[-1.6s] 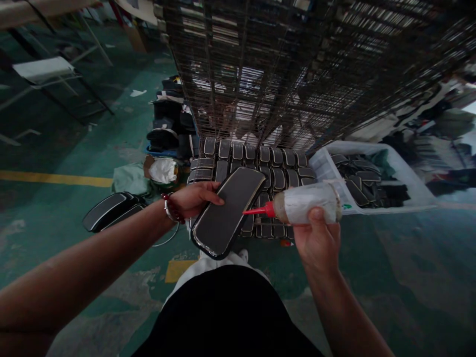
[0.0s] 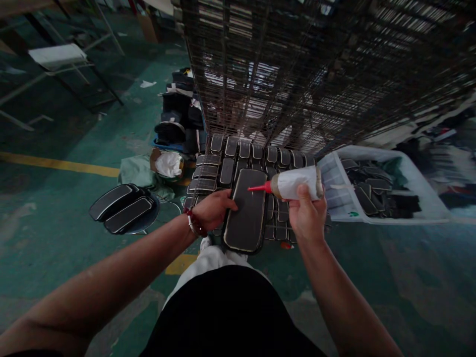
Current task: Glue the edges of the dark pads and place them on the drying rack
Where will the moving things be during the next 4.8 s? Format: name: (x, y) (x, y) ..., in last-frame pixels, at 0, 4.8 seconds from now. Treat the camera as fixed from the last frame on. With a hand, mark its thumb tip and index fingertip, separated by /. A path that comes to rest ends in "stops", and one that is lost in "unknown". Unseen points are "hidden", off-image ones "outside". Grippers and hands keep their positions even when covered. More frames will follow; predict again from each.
dark pad with white edging: (246, 210) (207, 156)
left hand: (239, 212)/(249, 197) (131, 224)/(128, 211)

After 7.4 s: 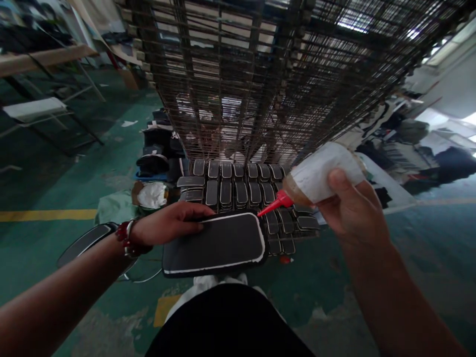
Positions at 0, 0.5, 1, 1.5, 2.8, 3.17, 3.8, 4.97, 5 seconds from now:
white glue bottle with red nozzle: (321, 174) (314, 178) (315, 187) (319, 196) (287, 207) (277, 218) (291, 208) (269, 216) (267, 216)
dark pad with white edging: (214, 244) (215, 247) (214, 246) (212, 237) (216, 228) (214, 222) (212, 207) (207, 203) (206, 203)
left hand: (208, 233)/(219, 228) (207, 235)/(220, 229) (205, 232)/(216, 226) (201, 225)/(210, 219) (208, 216)/(208, 207) (204, 210)/(205, 202) (196, 208)/(194, 201) (197, 210)/(189, 206) (196, 210)/(187, 206)
right hand: (332, 170)/(323, 168) (324, 174)/(317, 174) (324, 183)/(319, 180) (325, 191)/(321, 190) (293, 206)/(289, 196) (284, 220)/(282, 204) (295, 209)/(300, 192) (278, 212)/(277, 202) (277, 209)/(273, 203)

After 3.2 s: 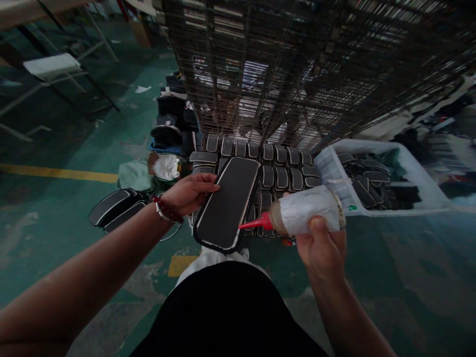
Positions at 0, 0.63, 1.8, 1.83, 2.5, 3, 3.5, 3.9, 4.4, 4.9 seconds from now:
white glue bottle with red nozzle: (305, 212) (323, 203) (291, 206) (287, 205) (271, 209) (276, 206) (262, 204) (346, 165) (345, 176) (342, 178)
dark pad with white edging: (228, 203) (226, 187) (221, 183) (220, 182) (240, 176) (243, 190) (230, 196) (224, 209) (222, 212) (223, 218)
left hand: (219, 190)/(220, 182) (210, 186)/(208, 179) (210, 188)/(202, 184) (209, 188)/(201, 184) (241, 187)/(237, 188) (224, 208)/(224, 202) (227, 196)/(233, 187) (216, 210)/(229, 201) (214, 213)/(228, 202) (214, 216)/(228, 204)
right hand: (315, 216)/(312, 196) (331, 205)/(337, 185) (303, 203)/(301, 191) (302, 201)/(296, 192) (283, 204)/(272, 199) (287, 196)/(277, 195) (271, 194)/(263, 193) (359, 165)/(357, 151) (355, 175)/(354, 165) (356, 176)/(348, 168)

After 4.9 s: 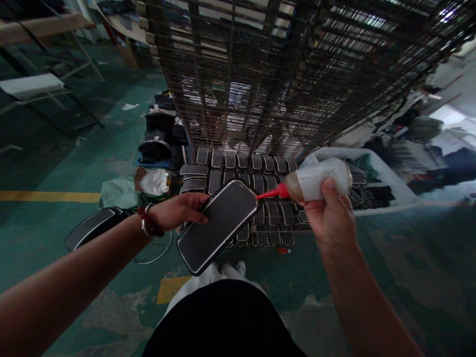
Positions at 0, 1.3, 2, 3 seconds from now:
white glue bottle with red nozzle: (318, 180) (296, 210) (284, 229) (273, 187)
dark pad with white edging: (218, 226) (220, 223) (217, 212) (231, 220)
left hand: (209, 225)/(222, 213) (217, 213)/(227, 203) (213, 202)/(219, 195) (223, 217)/(232, 203)
right hand: (327, 178)/(321, 172) (302, 210)/(301, 200) (289, 236)/(293, 212) (276, 187)/(282, 180)

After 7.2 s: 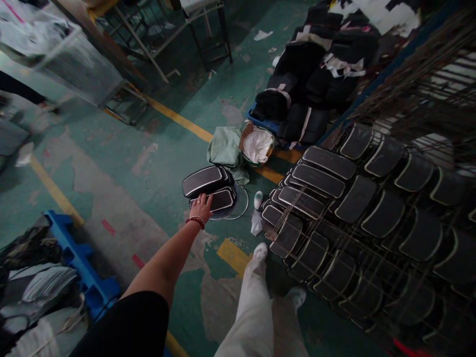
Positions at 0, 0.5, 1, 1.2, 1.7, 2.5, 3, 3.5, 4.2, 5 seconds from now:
dark pad with white edging: (202, 180) (203, 177) (205, 177) (204, 177) (212, 212) hidden hidden hidden hidden hidden
left hand: (210, 213)/(211, 196) (212, 183)/(201, 165) (211, 182)/(206, 172) (210, 180)/(205, 171) (223, 194)/(224, 179) unknown

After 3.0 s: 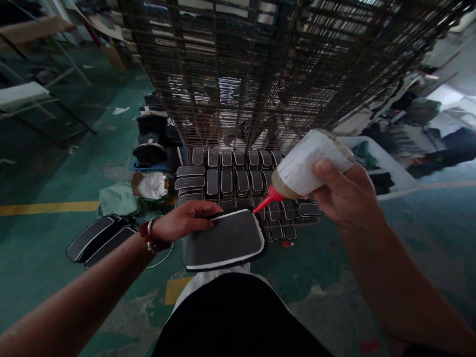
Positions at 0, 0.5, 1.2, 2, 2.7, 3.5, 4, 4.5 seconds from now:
white glue bottle with red nozzle: (311, 164) (302, 161) (304, 159) (303, 173) (307, 185) (293, 181) (309, 173) (307, 177)
dark pad with white edging: (224, 239) (219, 229) (219, 231) (216, 227) (214, 219) (211, 224) (222, 218) (222, 219)
left hand: (216, 229)/(225, 224) (217, 219)/(225, 214) (211, 219)/(221, 214) (207, 215)/(217, 211) (202, 206)/(208, 199) (203, 212)/(211, 207) (213, 206)/(215, 198) (216, 203)/(216, 195)
right hand: (315, 160)/(311, 155) (298, 167)/(305, 142) (310, 153)/(304, 153) (311, 165)/(305, 167) (316, 179)/(311, 177) (299, 174)/(295, 175) (317, 166)/(314, 165) (317, 170)/(314, 168)

